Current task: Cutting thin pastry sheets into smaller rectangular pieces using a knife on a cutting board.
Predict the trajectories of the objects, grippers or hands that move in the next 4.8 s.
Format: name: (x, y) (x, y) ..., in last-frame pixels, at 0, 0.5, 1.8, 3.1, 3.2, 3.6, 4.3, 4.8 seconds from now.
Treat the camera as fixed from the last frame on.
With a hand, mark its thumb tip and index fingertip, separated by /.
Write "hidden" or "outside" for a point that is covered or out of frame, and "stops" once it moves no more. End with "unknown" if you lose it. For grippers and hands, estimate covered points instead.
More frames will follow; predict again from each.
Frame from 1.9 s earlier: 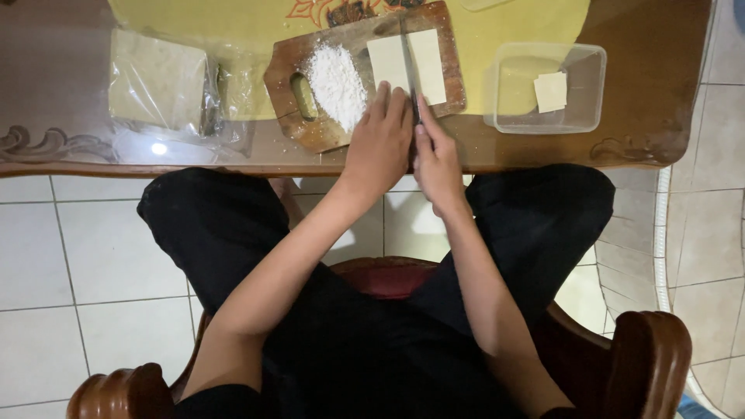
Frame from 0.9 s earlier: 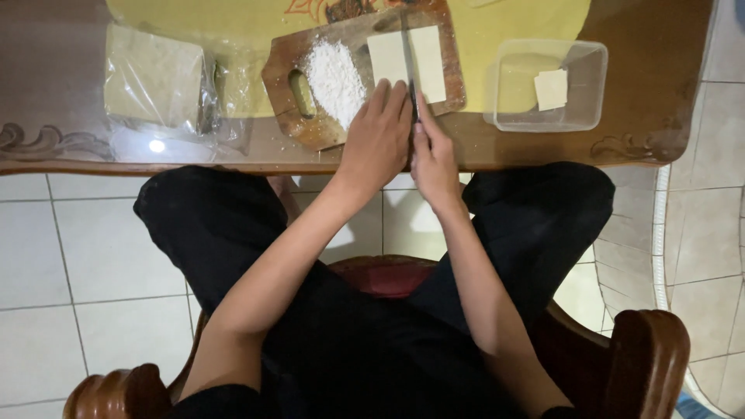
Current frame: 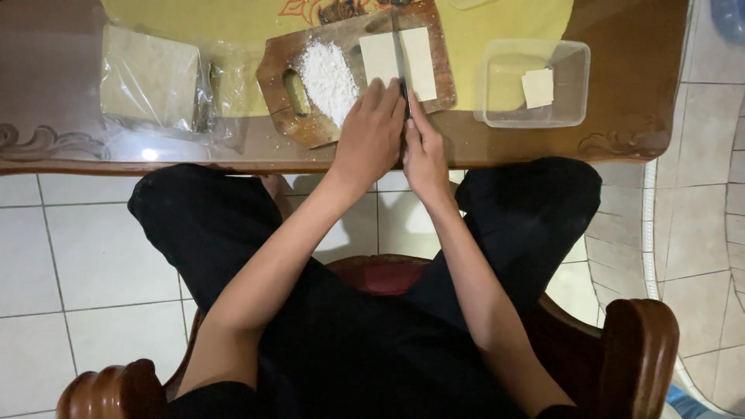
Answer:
kitchen knife with dark handle: (403, 79) (402, 84) (406, 99) (403, 99) (403, 96) (404, 88) (422, 93) (424, 92)
pale pastry sheet piece: (380, 61) (380, 61) (380, 61) (380, 61) (380, 61) (387, 70) (393, 77) (406, 83)
left hand: (396, 125)/(400, 98) (395, 123)/(402, 90) (328, 286)/(407, 171) (374, 104)/(383, 92) (377, 92)/(386, 70) (376, 78)/(385, 27) (387, 77)/(384, 36) (393, 83)/(399, 84)
right hand: (414, 125)/(405, 91) (408, 121)/(407, 88) (412, 123)/(415, 94) (407, 123)/(410, 94) (408, 122)/(411, 93) (409, 119)/(413, 90) (429, 121)/(430, 87) (432, 118)/(430, 85)

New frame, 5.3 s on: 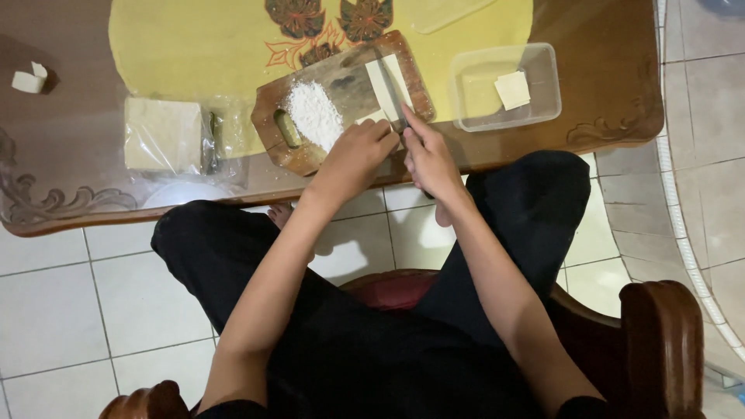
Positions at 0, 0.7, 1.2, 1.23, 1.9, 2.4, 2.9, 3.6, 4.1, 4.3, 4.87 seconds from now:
kitchen knife with dark handle: (398, 107) (401, 108) (424, 94) (424, 93) (429, 96) (426, 102) (429, 101) (429, 109) (410, 108) stops
pale pastry sheet piece: (375, 121) (368, 157) (390, 92) (390, 92) (393, 93) (393, 96) (392, 111) (383, 116) (378, 115) stops
pale pastry sheet piece: (389, 87) (389, 87) (389, 87) (389, 87) (389, 87) (402, 100) (397, 113) (387, 116) hidden hidden hidden
left hand: (368, 157)/(389, 148) (366, 130)/(374, 123) (377, 72)/(378, 69) (375, 71)/(377, 68) (387, 103)/(404, 75) (399, 104)/(388, 56) (386, 112)/(382, 78) (362, 129)/(351, 93) (364, 132)/(356, 90) (363, 132)/(356, 92) (363, 132)/(362, 102)
right hand: (411, 132)/(400, 110) (414, 128)/(403, 102) (432, 115)/(429, 84) (431, 114)/(429, 84) (436, 123)/(431, 92) (432, 125)/(427, 94) (435, 125)/(428, 93) (440, 138)/(431, 111) (418, 139)/(415, 109) stops

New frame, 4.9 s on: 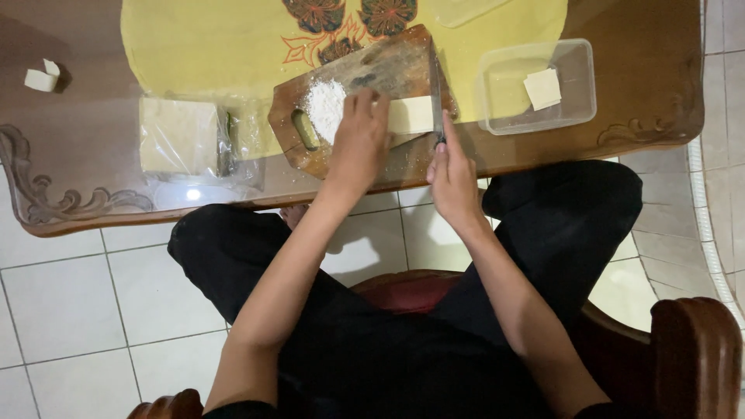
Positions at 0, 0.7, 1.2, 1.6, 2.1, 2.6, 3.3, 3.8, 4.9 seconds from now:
kitchen knife with dark handle: (438, 112) (401, 120) (404, 118) (404, 117) (404, 117) (405, 117) (403, 110) (400, 105) (438, 109)
left hand: (385, 133)/(385, 102) (382, 158)/(394, 126) (397, 163)/(401, 127) (392, 162)/(399, 125) (395, 162)/(400, 126) (397, 161)/(398, 134) (394, 159)/(400, 129) (396, 161)/(400, 131) (387, 132)/(386, 92)
right hand: (445, 147)/(444, 113) (404, 168)/(401, 127) (410, 167)/(404, 127) (411, 165)/(406, 127) (411, 166)/(406, 127) (412, 161)/(404, 124) (413, 150)/(406, 115) (412, 145)/(404, 111) (445, 139)/(443, 106)

